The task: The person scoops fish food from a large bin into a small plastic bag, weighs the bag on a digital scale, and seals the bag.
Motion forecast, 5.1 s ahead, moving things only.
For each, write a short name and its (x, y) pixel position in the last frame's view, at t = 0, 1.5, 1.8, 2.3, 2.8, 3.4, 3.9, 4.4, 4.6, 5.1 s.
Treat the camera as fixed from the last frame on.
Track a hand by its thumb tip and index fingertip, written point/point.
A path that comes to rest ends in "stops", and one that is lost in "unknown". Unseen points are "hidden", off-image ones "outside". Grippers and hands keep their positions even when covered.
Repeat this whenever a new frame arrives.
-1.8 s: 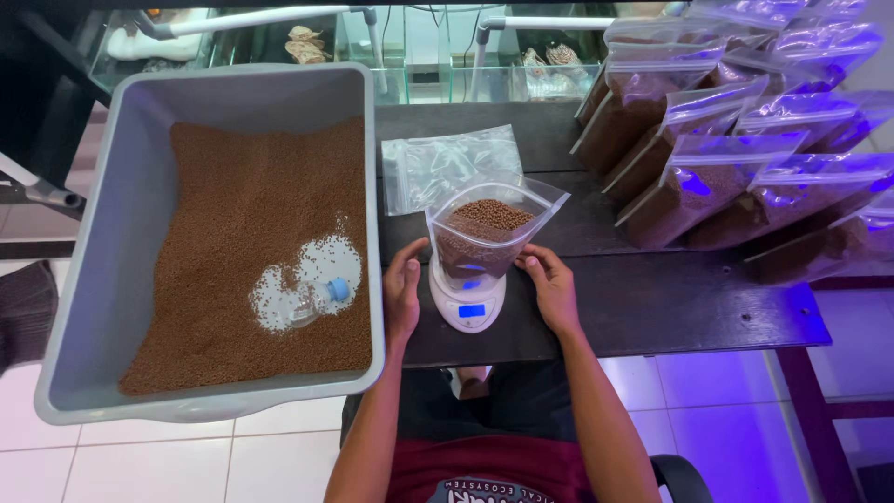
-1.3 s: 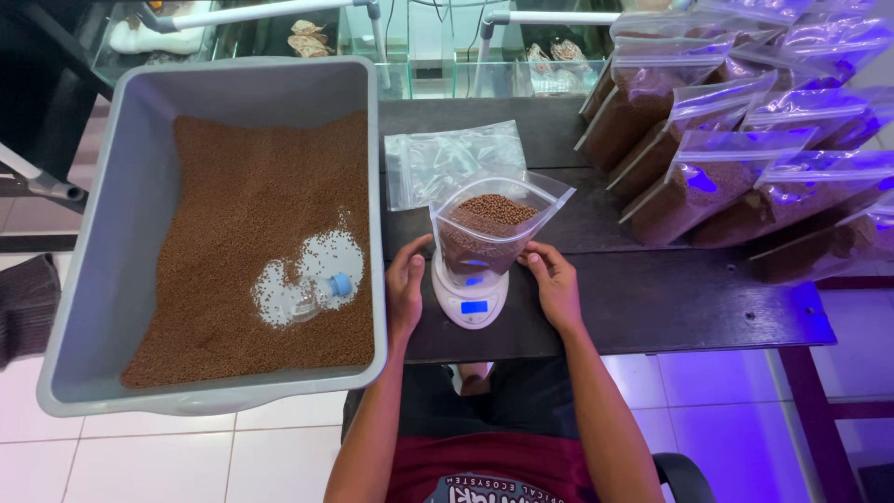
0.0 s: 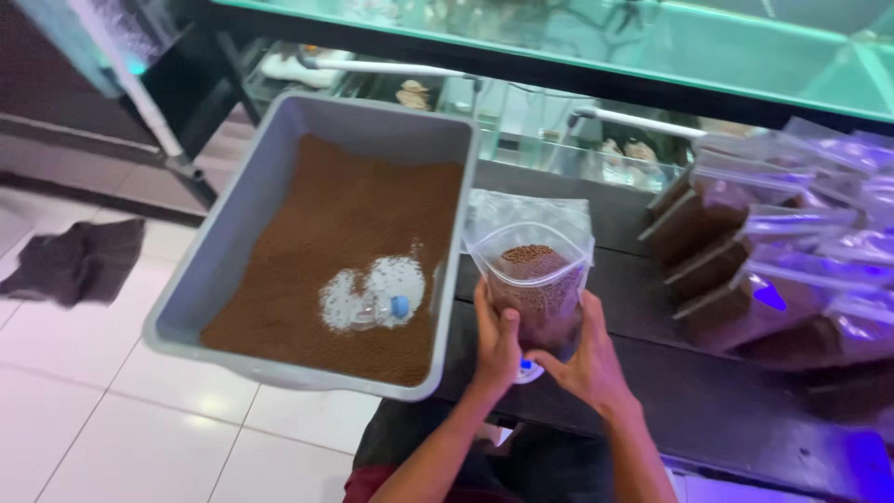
clear zip bag of brown fish pellets: (534, 289) (486, 296) (520, 279) (553, 289) stops
left hand: (511, 306)/(488, 269) (473, 331)/(461, 308) (514, 313)/(480, 278) (529, 315)/(508, 270) (475, 305)/(490, 279) (485, 307)/(498, 284) (486, 308)/(498, 285) (487, 309)/(498, 284) (489, 311)/(498, 285) (519, 336)/(501, 282)
right hand: (522, 354)/(574, 282) (530, 368)/(525, 274) (520, 351)/(562, 275) (527, 347)/(569, 290) (612, 311)/(586, 291) (592, 312)/(570, 301) (593, 307)/(567, 306) (590, 309)/(567, 306) (591, 316)/(570, 297) (550, 349)/(581, 291)

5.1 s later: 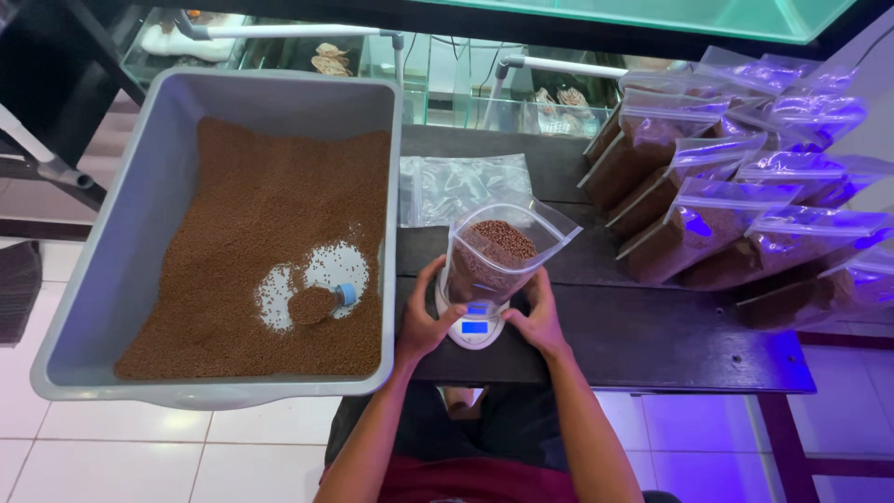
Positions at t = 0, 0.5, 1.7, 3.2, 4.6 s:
clear zip bag of brown fish pellets: (497, 256) (484, 259) (433, 287) (437, 277) (496, 246)
left hand: (467, 310)/(443, 258) (480, 296)/(438, 252) (439, 324)/(418, 286) (454, 307)/(408, 288) (428, 288)/(425, 244)
right hand: (501, 317)/(524, 254) (485, 319)/(513, 264) (491, 348)/(452, 253) (495, 332)/(476, 249) (544, 278)/(526, 248)

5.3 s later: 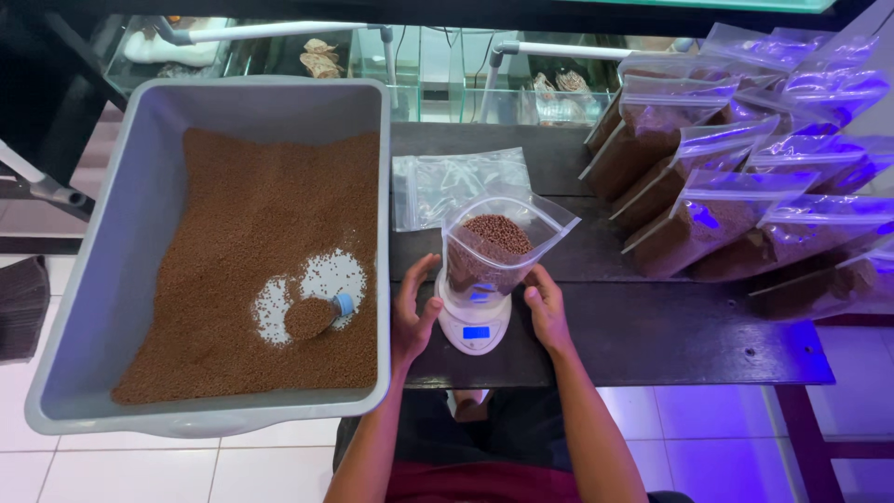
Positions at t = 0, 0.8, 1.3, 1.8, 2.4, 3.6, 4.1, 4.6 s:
clear zip bag of brown fish pellets: (494, 249) (492, 251) (281, 274) (176, 287) (189, 292) (247, 281) (184, 286) (291, 221)
cut plastic bottle scoop with blue cap: (319, 314) (319, 314) (327, 314) (335, 313) (331, 260) (240, 196) (303, 170) hidden
left hand: (440, 299)/(432, 256) (532, 314)/(414, 241) (356, 340)/(185, 288) (249, 327)/(71, 310) (253, 332)/(90, 316) (281, 331)/(152, 288) (248, 327)/(89, 318) (346, 294)/(169, 241)
right hand: (527, 283)/(511, 258) (493, 307)/(518, 273) (396, 257)/(400, 244) (354, 313)/(341, 291) (363, 251)/(360, 241) (307, 194)/(273, 145) (335, 208)/(353, 173) (340, 347)/(319, 233)

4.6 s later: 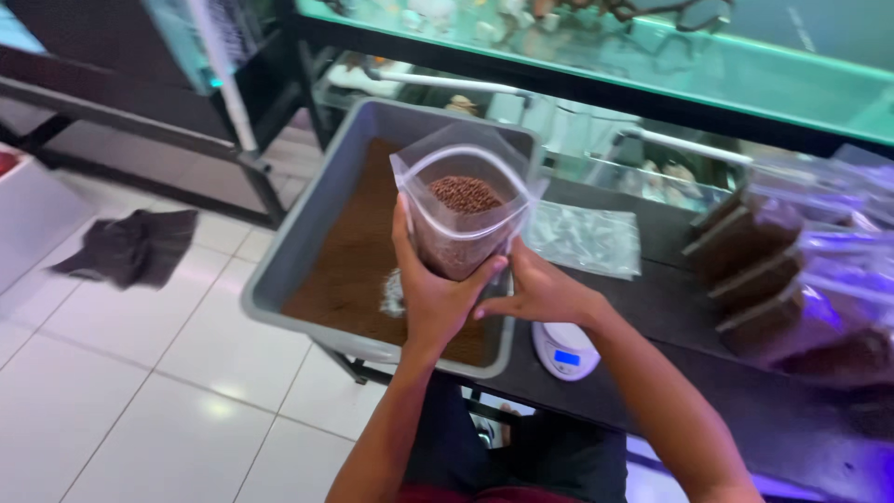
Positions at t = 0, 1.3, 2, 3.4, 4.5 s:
clear zip bag of brown fish pellets: (464, 210) (594, 284) (584, 289) (678, 357) (683, 369)
left hand: (510, 265)/(398, 196) (566, 292)/(553, 254) (507, 296)/(520, 278) (683, 394)/(680, 317) (710, 356)/(706, 352)
right hand: (474, 316)/(480, 224) (583, 343)/(618, 277) (608, 337)/(620, 303) (656, 400)/(703, 346) (703, 364)/(708, 362)

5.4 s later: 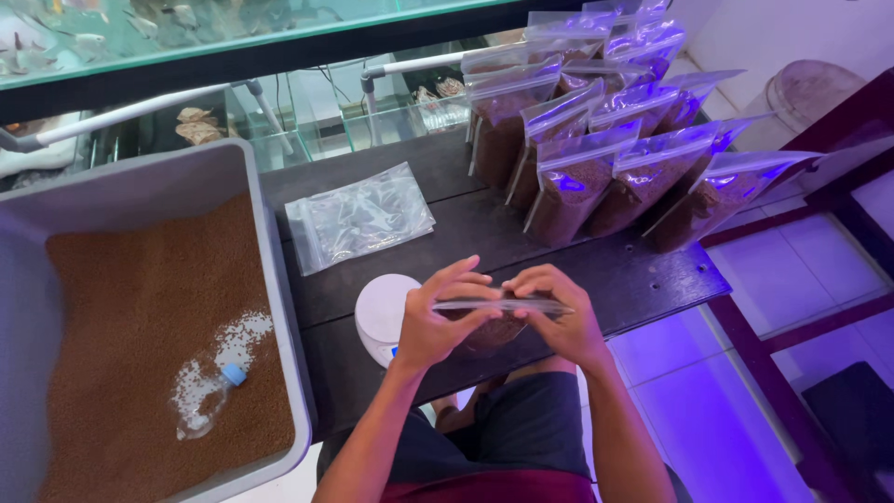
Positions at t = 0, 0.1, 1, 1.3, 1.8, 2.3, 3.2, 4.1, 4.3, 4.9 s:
clear zip bag of brown fish pellets: (493, 320) (494, 319) (488, 319) (487, 321) (486, 320) (484, 327) (488, 322) (629, 270) (671, 267) (705, 252)
left hand: (503, 308)/(481, 259) (503, 303)/(483, 262) (482, 310)/(477, 308) (456, 316)/(471, 298) (463, 325)/(466, 278) (473, 317)/(472, 297) (488, 367)/(462, 297) (636, 324)/(619, 248) (686, 315)/(659, 263) (716, 292)/(689, 251)
right hand: (509, 309)/(514, 294) (510, 307)/(517, 301) (522, 309)/(526, 298) (523, 304)/(527, 300) (529, 296)/(527, 296) (509, 308)/(514, 302) (483, 361)/(495, 316) (609, 308)/(633, 270) (646, 300)/(672, 264) (699, 279)/(715, 247)

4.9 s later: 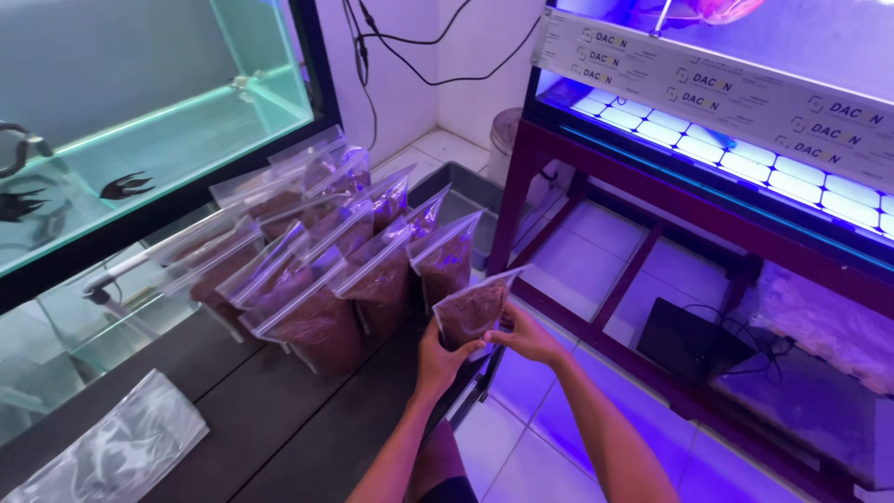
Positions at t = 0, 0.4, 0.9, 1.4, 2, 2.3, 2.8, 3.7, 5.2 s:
empty clear zip bag: (112, 447) (112, 447) (112, 447) (112, 447) (112, 447) (112, 447) (112, 447) (168, 441) outside
left hand: (491, 343)/(460, 316) (484, 354)/(444, 317) (496, 346)/(454, 313) (500, 347)/(450, 311) (421, 384)/(384, 355) (246, 440)/(201, 432) outside outside outside
right hand: (477, 336)/(478, 301) (484, 325)/(500, 295) (495, 316)/(503, 289) (497, 318)/(507, 295) (423, 382)/(435, 347) (280, 427)/(279, 387) (200, 441)/(195, 421) (241, 405)/(224, 408) outside/(224, 471)

